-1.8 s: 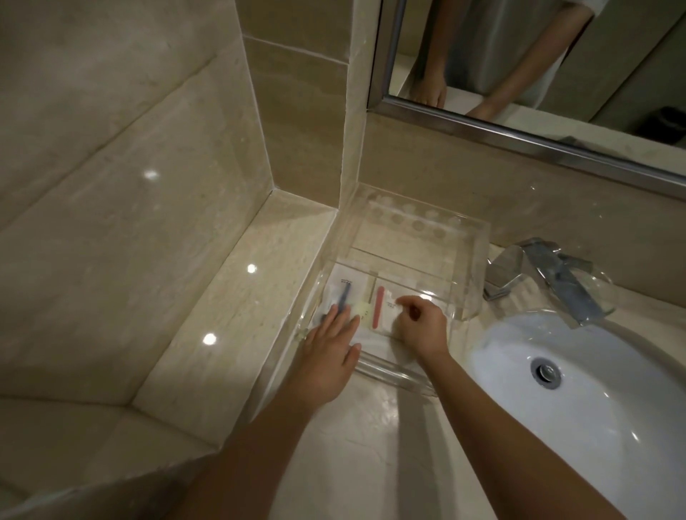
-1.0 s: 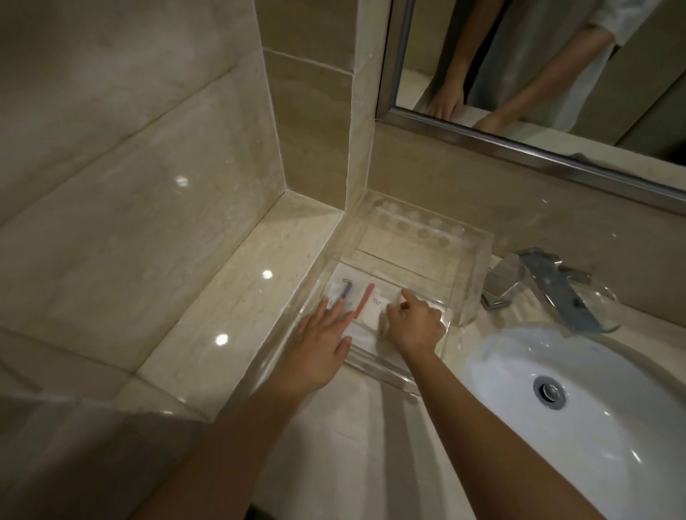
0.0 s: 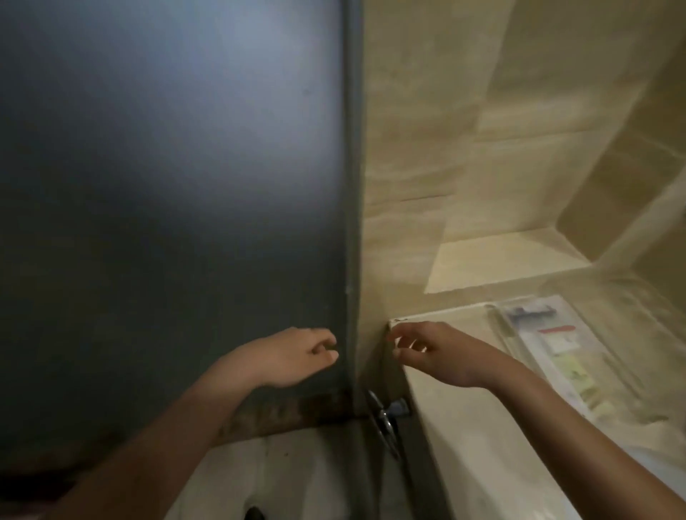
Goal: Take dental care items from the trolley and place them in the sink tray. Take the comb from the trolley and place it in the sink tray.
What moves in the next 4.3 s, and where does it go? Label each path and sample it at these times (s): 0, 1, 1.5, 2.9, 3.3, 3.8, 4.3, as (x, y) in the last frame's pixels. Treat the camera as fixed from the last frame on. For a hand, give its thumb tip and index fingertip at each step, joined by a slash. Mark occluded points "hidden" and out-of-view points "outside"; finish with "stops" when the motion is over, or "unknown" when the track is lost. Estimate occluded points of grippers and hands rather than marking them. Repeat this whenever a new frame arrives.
right hand: (392, 348)/(382, 340) outside unknown

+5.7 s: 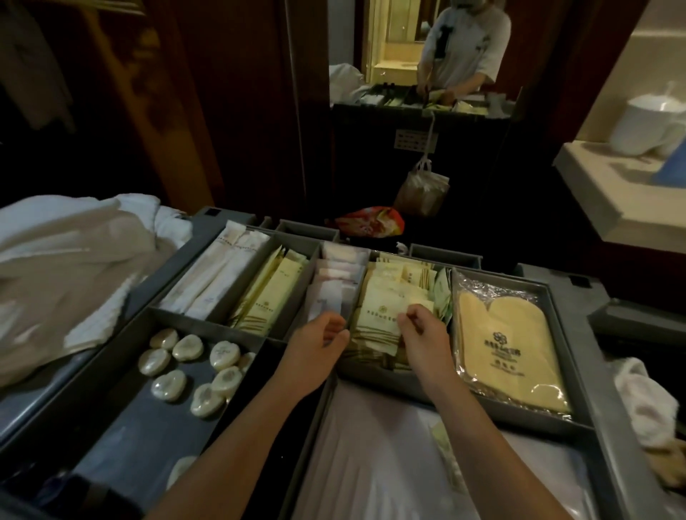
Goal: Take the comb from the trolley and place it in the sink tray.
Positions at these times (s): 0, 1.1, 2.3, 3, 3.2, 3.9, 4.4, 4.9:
pale yellow striped sachet: (381, 318) (342, 335) (331, 318) (33, 416) outside hidden hidden hidden
pale yellow striped sachet: hidden (407, 314) (408, 280) (100, 380) outside hidden hidden hidden
left hand: (345, 325)/(343, 315) (341, 334)/(342, 322) (330, 318)/(335, 312) (21, 407)/(34, 400) outside unknown
right hand: (400, 312)/(398, 326) (396, 331)/(420, 302) (413, 273)/(413, 270) (98, 342)/(83, 315) outside unknown

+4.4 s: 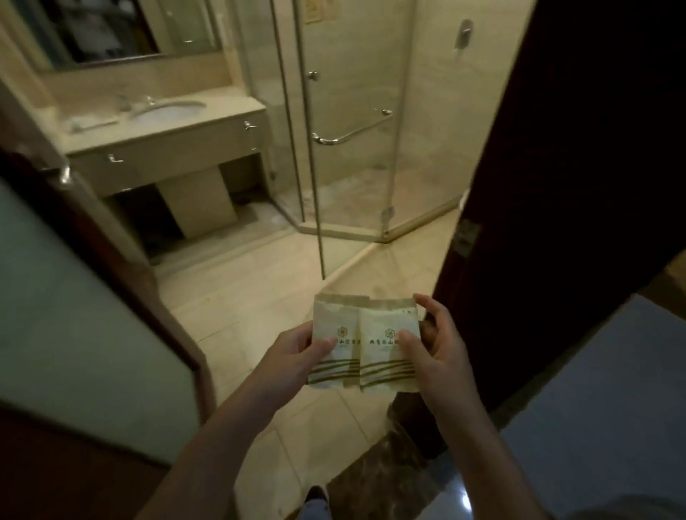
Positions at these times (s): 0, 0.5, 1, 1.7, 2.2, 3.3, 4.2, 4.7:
pale yellow striped sachet: (338, 341) (220, 236) (156, 180) (151, 113) (121, 89) (111, 72) (86, 105) (93, 112)
pale yellow striped sachet: (388, 345) (254, 221) (196, 162) (178, 101) (143, 78) (118, 63) (96, 92) (102, 97)
left hand: (334, 334)/(348, 329) (217, 237)/(230, 235) (152, 181)/(161, 179) (148, 116)/(154, 116) (120, 93)/(124, 91) (113, 74)/(116, 73) (83, 105)/(78, 105) (97, 118)/(85, 113)
right hand: (396, 329)/(410, 292) (268, 216)/(270, 191) (205, 159)/(204, 142) (184, 101)/(180, 88) (148, 76)/(149, 62) (123, 66)/(118, 59) (105, 98)/(100, 93) (112, 104)/(107, 99)

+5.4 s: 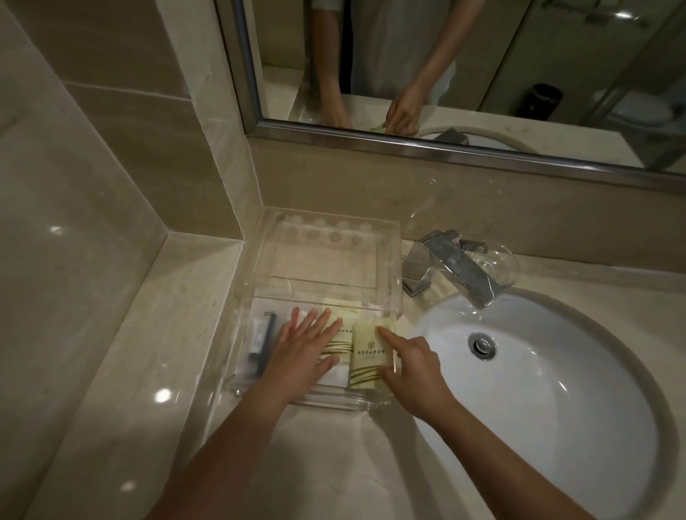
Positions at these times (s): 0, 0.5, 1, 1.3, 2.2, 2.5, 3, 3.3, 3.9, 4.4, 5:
clear acrylic drawer tray: (313, 354) (313, 354) (313, 354) (313, 354) (314, 350) (316, 343) (322, 299) (323, 276) stops
pale yellow striped sachet: (340, 333) (335, 334) (333, 331) (333, 331) (342, 267) (342, 267) (342, 267) (342, 267) (342, 267) (342, 267) hidden
pale yellow striped sachet: (371, 353) (361, 347) (362, 334) (362, 332) (370, 268) (370, 268) (370, 268) (370, 268) (370, 268) (370, 268) hidden
left hand: (340, 350)/(342, 311) (340, 349)/(341, 310) (338, 352)/(341, 311) (341, 348)/(340, 312) (295, 411)/(296, 407) (293, 398)/(290, 387) (296, 348)/(303, 343) (296, 316)/(302, 315) (322, 346)/(328, 342) outside unknown
right hand: (382, 357)/(380, 316) (366, 394)/(363, 359) (373, 365)/(368, 344) (361, 369)/(369, 336) (356, 418)/(358, 400) (357, 401)/(361, 390) (362, 353)/(369, 321) (381, 337)/(381, 312) (371, 326)/(375, 321) (400, 490)/(393, 484) unknown

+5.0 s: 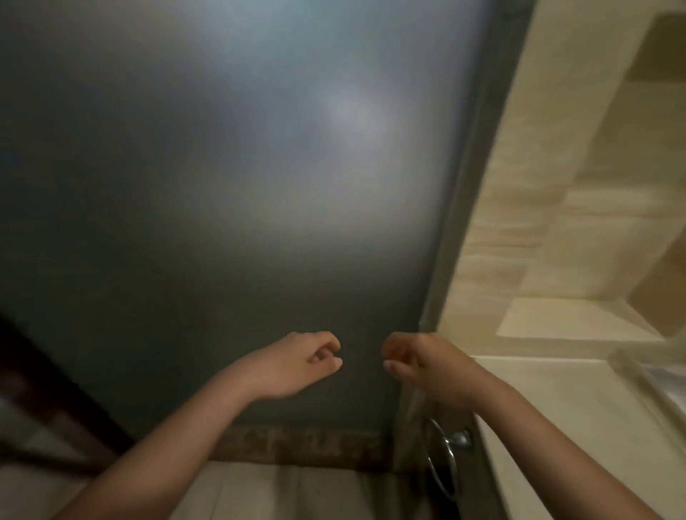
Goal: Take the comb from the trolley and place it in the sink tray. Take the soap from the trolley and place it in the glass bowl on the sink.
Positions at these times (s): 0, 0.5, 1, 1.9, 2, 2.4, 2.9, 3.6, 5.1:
left hand: (345, 358)/(346, 346) outside outside outside outside outside outside outside outside
right hand: (380, 363)/(383, 360) outside/(5, 440) outside outside outside outside outside outside outside

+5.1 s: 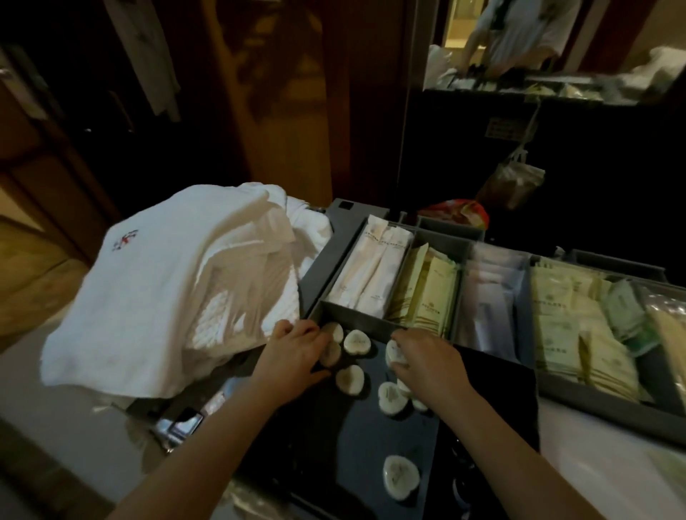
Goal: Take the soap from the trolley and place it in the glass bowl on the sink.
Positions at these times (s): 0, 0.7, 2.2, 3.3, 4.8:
small round white soap: (330, 353) (329, 360) (316, 340) outside hidden
small round white soap: (394, 354) (374, 363) (343, 320) outside hidden
left hand: (325, 401)/(322, 357) (337, 367)/(340, 335) (315, 353)/(320, 330) outside unknown
right hand: (387, 353)/(389, 334) (373, 368)/(368, 337) (338, 331)/(333, 306) outside unknown

